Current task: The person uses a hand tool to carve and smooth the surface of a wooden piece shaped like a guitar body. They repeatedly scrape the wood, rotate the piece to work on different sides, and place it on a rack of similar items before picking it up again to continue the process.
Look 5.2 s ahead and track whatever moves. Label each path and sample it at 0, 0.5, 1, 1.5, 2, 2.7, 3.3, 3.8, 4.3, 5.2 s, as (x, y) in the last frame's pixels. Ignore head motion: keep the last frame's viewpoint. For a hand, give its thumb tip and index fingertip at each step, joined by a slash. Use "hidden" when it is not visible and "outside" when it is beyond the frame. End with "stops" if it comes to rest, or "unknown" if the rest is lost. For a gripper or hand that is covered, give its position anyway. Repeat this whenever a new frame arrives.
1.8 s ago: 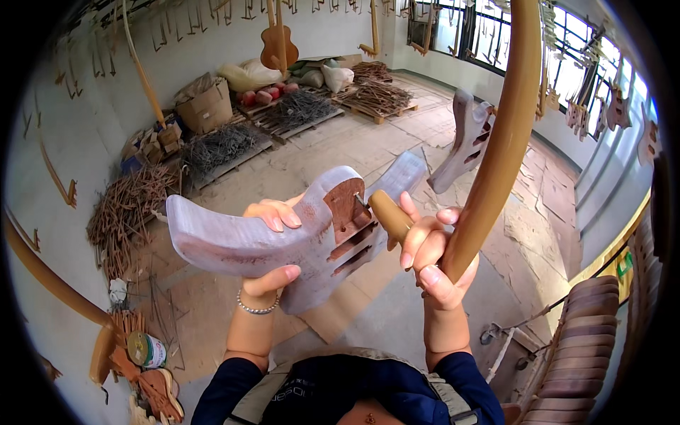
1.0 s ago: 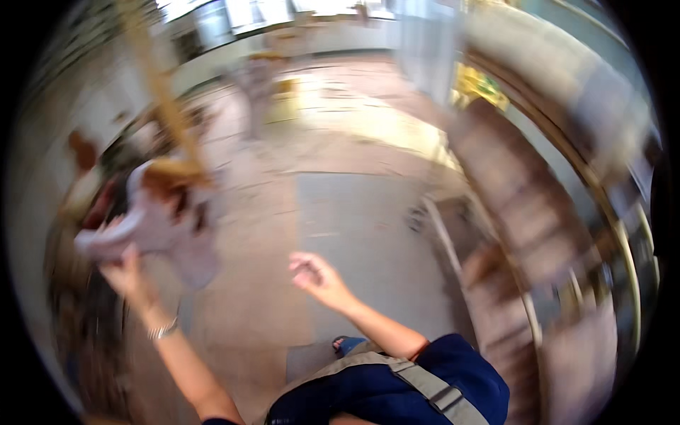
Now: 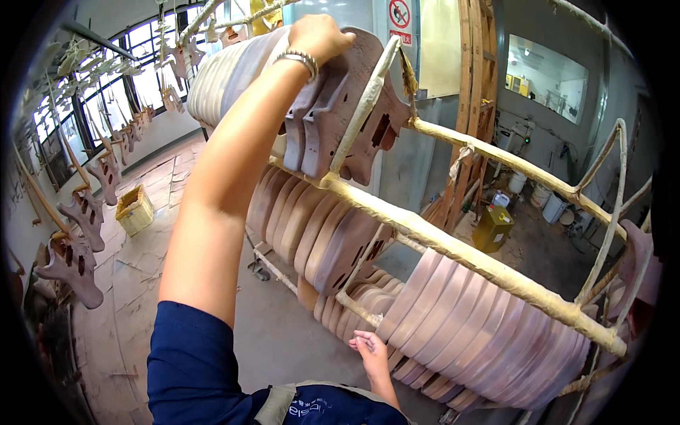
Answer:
purple-grey guitar body: (356, 106) (326, 108) (231, 249) outside hidden hidden (51, 333) (53, 268) stops
purple-grey guitar body: (301, 115) (301, 115) (301, 115) (301, 115) (301, 115) (301, 115) (301, 115) (301, 115) (314, 100) (294, 117)
long tan hanging hook: hidden hidden hidden hidden hidden (28, 274) (34, 263) (37, 218) stops
left hand: (352, 39)/(325, 36) (331, 37)/(309, 38) (202, 355)/(168, 332) outside unknown
right hand: (357, 339)/(355, 332) (330, 327)/(324, 322) (294, 234)/(270, 219) (121, 381)/(98, 345) unknown

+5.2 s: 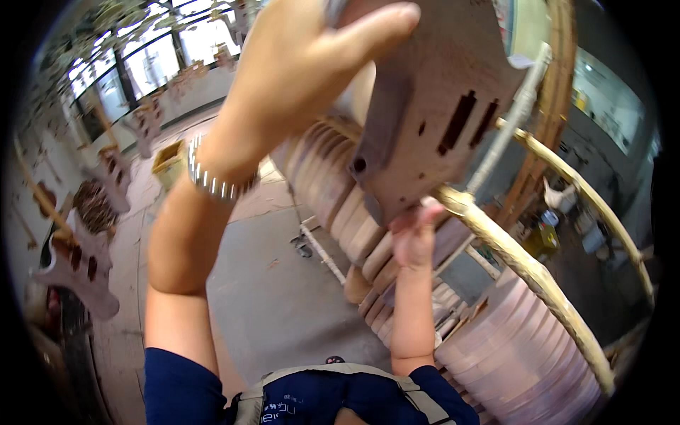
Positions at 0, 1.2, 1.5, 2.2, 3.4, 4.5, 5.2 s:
purple-grey guitar body: (430, 106) outside (86, 397) (63, 353) (79, 258) stops
right hand: (438, 208)/(407, 182) (51, 332)/(46, 303) (63, 332)/(51, 325) (62, 314)/(42, 276) (282, 384)/(286, 373) unknown

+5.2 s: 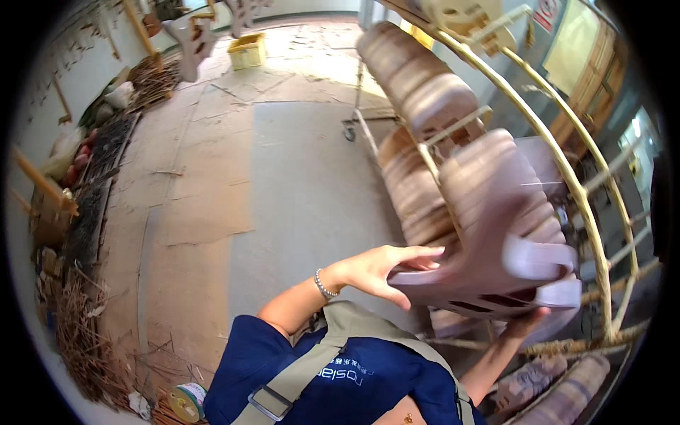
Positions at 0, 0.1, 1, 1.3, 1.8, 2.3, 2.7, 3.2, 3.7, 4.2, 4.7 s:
purple-grey guitar body: (497, 263) (407, 247) (159, 139) (155, 93) (162, 68) (163, 68) (178, 56) (178, 56) hidden hidden hidden
long tan hanging hook: (40, 178) (40, 178) (153, 24) (191, 6) (196, 5) (194, 10) (197, 9) (197, 9) hidden hidden hidden
left hand: (408, 311)/(441, 250) (351, 275)/(376, 215) (162, 142)/(144, 142) (154, 96)/(137, 94) (163, 70)/(150, 65) (162, 66)/(150, 60) (151, 74)/(139, 73) (249, 280)/(244, 285) (385, 330)/(387, 334) (469, 340)/(485, 337) (567, 350)/(577, 325)
right hand: (544, 315)/(538, 283) (468, 280)/(488, 249) (157, 65)/(155, 44) (194, 39)/(191, 20) (196, 35)/(190, 22) (189, 35)/(189, 24) (204, 62)/(206, 55) (183, 212)/(181, 218) (270, 342)/(272, 345) (360, 379)/(362, 379) (439, 402)/(439, 399)

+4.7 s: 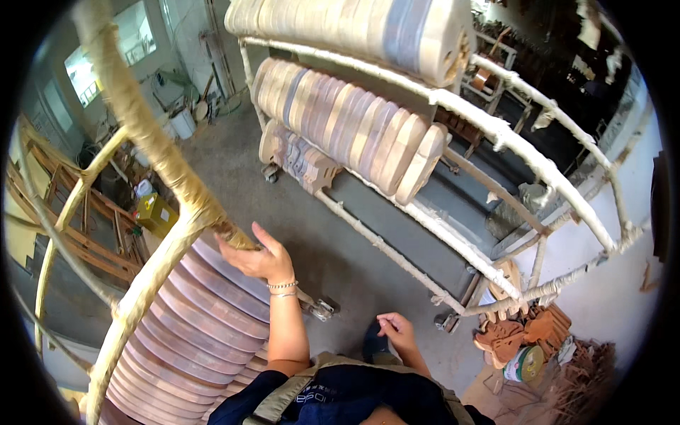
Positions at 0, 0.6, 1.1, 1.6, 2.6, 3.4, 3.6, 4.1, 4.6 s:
pale cream guitar body: (323, 175) (323, 175) (323, 175) (325, 192) (342, 184) (329, 189) (330, 189) (336, 232) (379, 261)
pale cream guitar body: (316, 171) (316, 171) (316, 171) (318, 186) (324, 177) (315, 182) (317, 184) (323, 214) (356, 251)
left hand: (254, 226)/(217, 237) (335, 204)/(321, 194) (325, 165)/(315, 153) (331, 174)/(328, 171) (323, 185)/(325, 168) (306, 209)/(296, 192) (306, 215)/(293, 198) (332, 247)/(307, 248) (374, 297)/(335, 289)
right hand: (382, 321)/(378, 318) (375, 234)/(373, 236) (382, 246)/(385, 251) (372, 246)/(376, 252) (367, 180)/(359, 188) (343, 164)/(331, 163) (339, 161)/(330, 165) (341, 183)/(338, 196) (366, 193)/(362, 198)

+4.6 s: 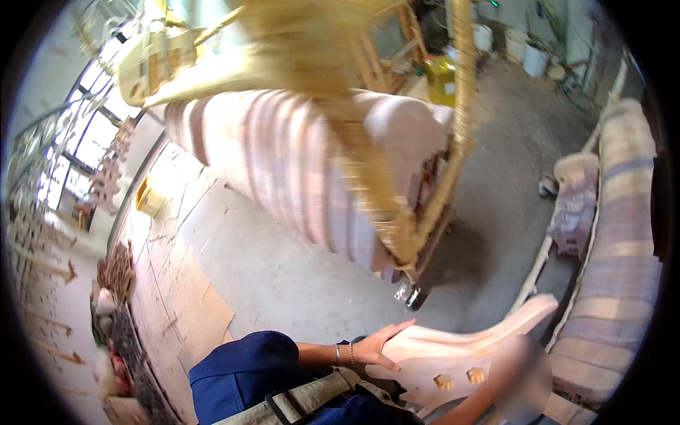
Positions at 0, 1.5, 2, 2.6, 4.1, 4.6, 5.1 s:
pale cream guitar body: (452, 370) (136, 243) (107, 239) (112, 212) (91, 203) (91, 199) (91, 192)
pale cream guitar body: (467, 339) (128, 234) (105, 235) (111, 216) (84, 202) (84, 199) (85, 192)
long tan hanging hook: hidden (66, 246) (66, 246) (66, 246) (86, 173) stops
left hand: (397, 368)/(413, 319) (151, 276)/(137, 270) (89, 241)/(90, 233) (96, 208)/(93, 206) (80, 204)/(74, 202) (80, 200)/(74, 198) (84, 192)/(78, 186)
right hand: (546, 336)/(540, 328) (92, 223)/(94, 212) (91, 222)/(90, 215) (106, 200)/(102, 206) (93, 179)/(88, 180) (95, 179)/(89, 180) (91, 173)/(89, 175)

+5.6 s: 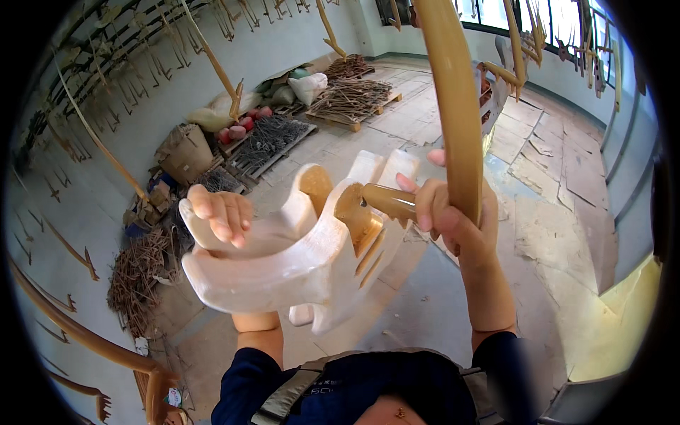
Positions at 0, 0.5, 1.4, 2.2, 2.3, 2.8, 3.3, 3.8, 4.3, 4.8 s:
pale cream guitar body: (319, 266) (383, 186) (447, 135) stops
pale cream guitar body: (289, 218) (257, 306) (132, 396) outside outside (179, 406) (204, 338) (234, 318) (276, 283) (299, 222)
long tan hanging hook: (460, 117) (477, 72) (506, 45) stops
long tan hanging hook: (80, 331) (80, 331) (296, 162) (370, 138) (373, 140) (385, 112) (388, 144) (413, 130) (435, 121) (390, 94)
left hand: (196, 267)/(201, 209) (228, 284)/(220, 269) (106, 404)/(84, 385) outside/(98, 414) outside/(110, 418) (164, 424)/(138, 406) (117, 279)/(154, 193) (260, 230)/(340, 234) (314, 173)/(384, 194) (250, 218)/(275, 184)
right hand: (440, 209)/(427, 141) (456, 144)/(455, 101) (184, 342)/(204, 299) (244, 356)/(291, 317) (257, 345)/(305, 305) (305, 263)/(347, 231) (284, 316)/(298, 285) (314, 300)/(316, 290) (365, 246)/(370, 232) (357, 177)/(357, 158)

